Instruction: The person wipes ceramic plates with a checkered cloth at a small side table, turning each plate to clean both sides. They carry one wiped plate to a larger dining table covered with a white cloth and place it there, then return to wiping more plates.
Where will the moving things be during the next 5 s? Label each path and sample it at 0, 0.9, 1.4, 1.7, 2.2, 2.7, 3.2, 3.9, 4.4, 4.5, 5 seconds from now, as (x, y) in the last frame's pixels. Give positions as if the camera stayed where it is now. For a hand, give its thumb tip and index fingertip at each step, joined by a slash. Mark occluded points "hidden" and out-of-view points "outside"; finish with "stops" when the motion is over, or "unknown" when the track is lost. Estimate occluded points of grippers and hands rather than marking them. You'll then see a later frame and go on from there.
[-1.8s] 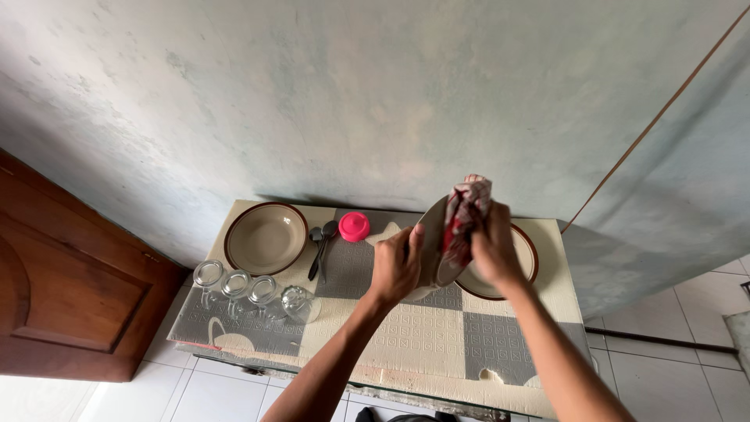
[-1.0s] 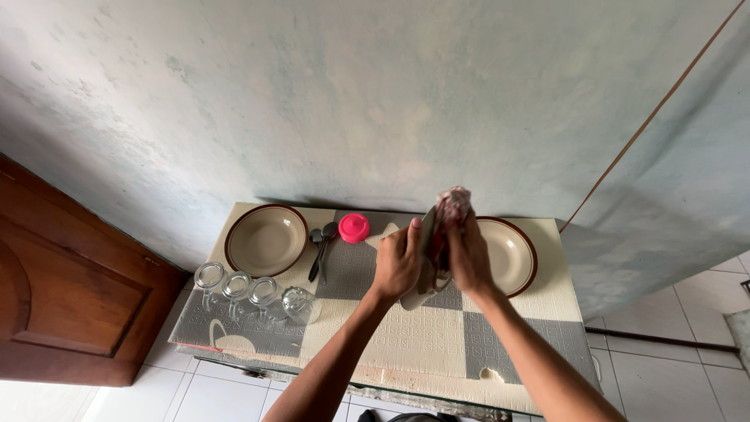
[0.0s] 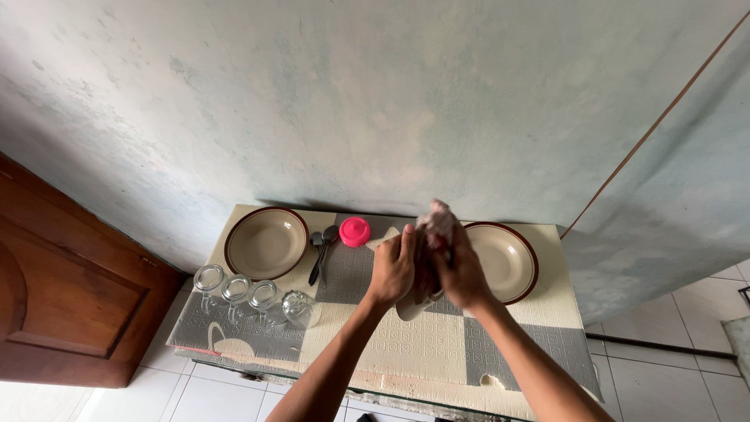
beige ceramic plate with brown rim: (420, 272) (421, 276) (416, 277) (421, 272) (415, 243) (413, 240) (402, 232) (406, 233) (423, 262) (419, 265) (425, 266)
red and white checkered cloth: (435, 238) (438, 230) (428, 234) (437, 226) (407, 252) (405, 261) (437, 249) (450, 248) (455, 228) (436, 231) (445, 233)
left hand: (410, 226)/(414, 250) (412, 225)/(417, 254) (406, 223)/(416, 252) (410, 226)/(418, 253) (384, 213)/(408, 233) (370, 219)/(397, 226) (360, 214)/(384, 218) (354, 213)/(377, 218) (408, 223)/(409, 254) (412, 223)/(414, 254) (417, 222)/(418, 255)
right hand: (430, 239)/(442, 204) (435, 238)/(438, 220) (428, 243)/(440, 209) (437, 235)/(433, 226) (414, 267)/(415, 222) (410, 277)/(410, 233) (433, 259)/(445, 222) (450, 252)/(461, 223) (462, 234)/(460, 216) (442, 234)/(449, 201) (443, 239)/(449, 209)

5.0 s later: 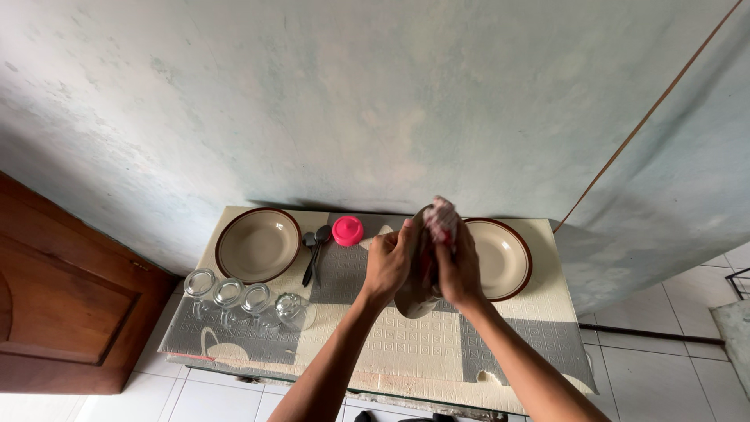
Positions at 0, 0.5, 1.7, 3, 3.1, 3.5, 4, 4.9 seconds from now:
beige ceramic plate with brown rim: (420, 264) (422, 263) (417, 260) (407, 240) (406, 239) (407, 243) (407, 242) (404, 252)
red and white checkered cloth: (438, 230) (444, 218) (429, 228) (418, 254) (417, 271) (414, 274) (421, 278) (431, 264)
left hand: (410, 220)/(412, 253) (407, 221)/(403, 255) (395, 214)/(409, 242) (375, 212)/(390, 235) (370, 207)/(377, 238) (369, 218)/(390, 232) (374, 208)/(381, 239) (380, 213)/(387, 244)
right hand: (437, 236)/(442, 206) (447, 228)/(439, 225) (431, 241)/(432, 211) (429, 261)/(437, 224) (422, 270)/(413, 242) (424, 277)/(407, 257) (424, 279)/(426, 242) (435, 261)/(423, 248)

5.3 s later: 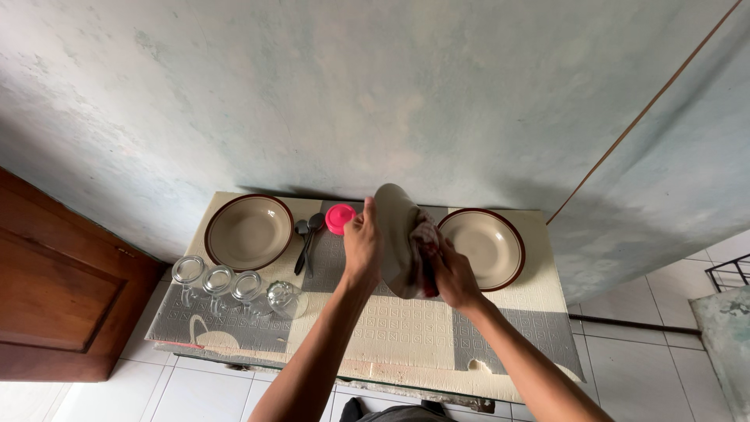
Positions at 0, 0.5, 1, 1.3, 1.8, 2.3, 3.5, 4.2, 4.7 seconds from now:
beige ceramic plate with brown rim: (397, 239) (391, 224) (399, 231) (399, 232) (393, 235) (407, 222) (344, 233) (420, 242) (464, 268)
red and white checkered cloth: (424, 250) (421, 264) (415, 250) (409, 249) (414, 244) (415, 256) (400, 272) (372, 265) (372, 265)
left hand: (368, 199)/(373, 231) (351, 191)/(355, 225) (375, 197)/(378, 234) (374, 202)/(385, 234) (372, 200)/(383, 233) (401, 210)/(400, 228) (294, 238)/(302, 260) (373, 225)/(367, 244) (420, 256)/(420, 247)
right hand: (430, 248)/(426, 224) (429, 260)/(424, 234) (426, 240)/(424, 216) (420, 238)/(408, 222) (421, 238)/(406, 236) (419, 238)/(405, 256) (391, 255)/(393, 250) (473, 239)/(460, 246) (507, 276)/(511, 269)

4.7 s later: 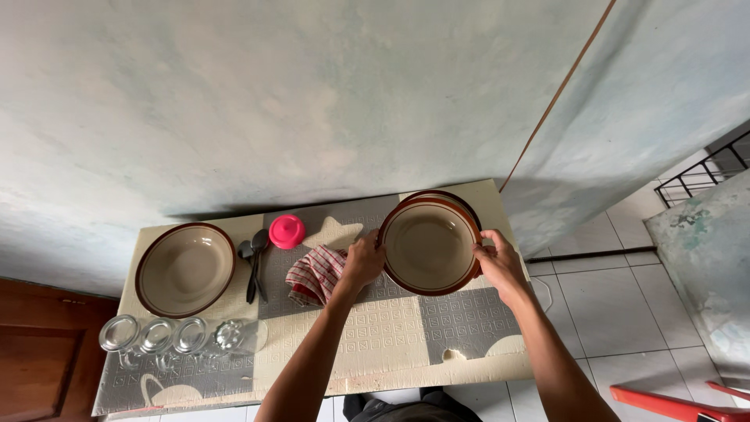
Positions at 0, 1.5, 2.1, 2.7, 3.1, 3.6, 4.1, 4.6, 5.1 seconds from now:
beige ceramic plate with brown rim: (430, 246) (429, 241) (437, 247) (501, 302) (575, 373) outside outside outside outside
left hand: (384, 243)/(383, 233) (388, 243)/(387, 227) (392, 240)/(393, 233) (451, 274)/(455, 264) (528, 330)/(528, 321) outside outside outside outside
right hand: (473, 246)/(476, 238) (468, 242)/(478, 230) (474, 252)/(478, 242) (545, 335)/(547, 324) outside/(622, 409) outside outside outside outside

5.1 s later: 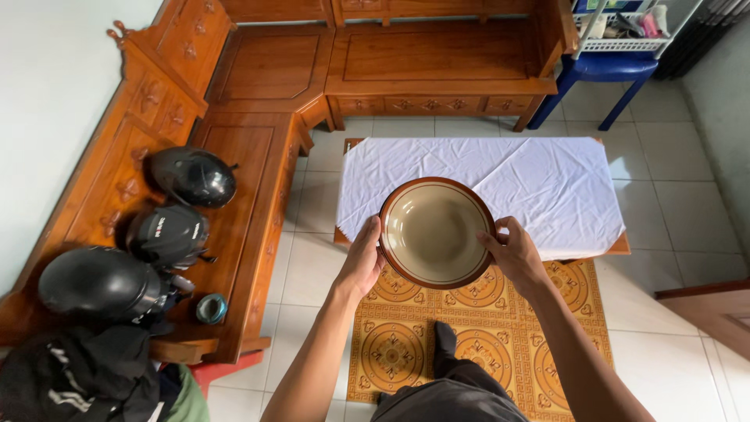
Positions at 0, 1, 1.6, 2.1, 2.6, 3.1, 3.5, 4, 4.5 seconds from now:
beige ceramic plate with brown rim: (436, 232) (515, 139) (550, 150) (570, 161) (581, 174) (574, 179) (576, 179) (579, 174) (579, 174)
beige ceramic plate with brown rim: hidden (479, 108) (521, 128) (518, 162) (497, 180) (497, 185) (499, 184) (500, 185) (515, 174)
left hand: (374, 220)/(387, 218) (450, 153)/(460, 159) (484, 166)/(491, 173) (470, 175)/(476, 178) (445, 192)/(447, 191) (446, 197)/(448, 197) (447, 195)/(449, 196) (449, 198)/(450, 199) (467, 194)/(471, 200)
right hand: (482, 232)/(489, 231) (539, 181)/(529, 186) (560, 188)/(555, 195) (580, 199)/(573, 202) (584, 213)/(580, 212) (575, 216)/(571, 215) (579, 218)/(574, 217) (560, 216)/(559, 222) (520, 210)/(522, 206)

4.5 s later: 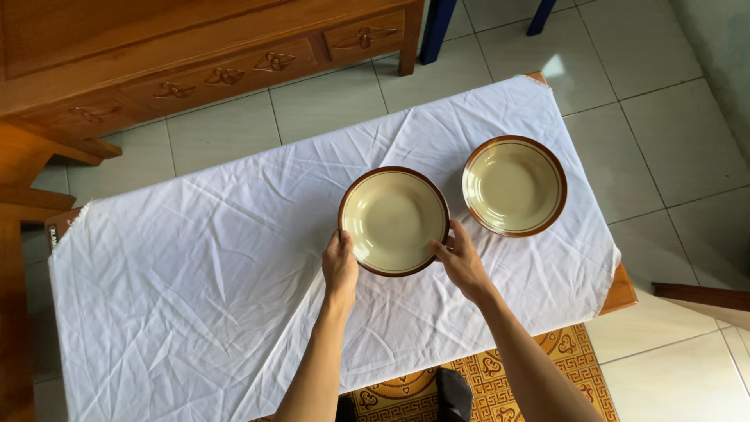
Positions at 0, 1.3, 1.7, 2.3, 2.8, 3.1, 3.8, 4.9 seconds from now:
beige ceramic plate with brown rim: (394, 222) (381, 228) (379, 228) (379, 228) (379, 228) (379, 228) (379, 228) hidden
left hand: (345, 232)/(356, 233) (344, 244)/(335, 221) (343, 245)/(332, 219) (344, 253)/(347, 226) (399, 292)/(412, 258) (498, 404)/(514, 361) outside unknown
right hand: (433, 239)/(437, 223) (434, 227)/(437, 197) (432, 228)/(437, 197) (501, 241)/(502, 211) (668, 359)/(668, 329) outside unknown

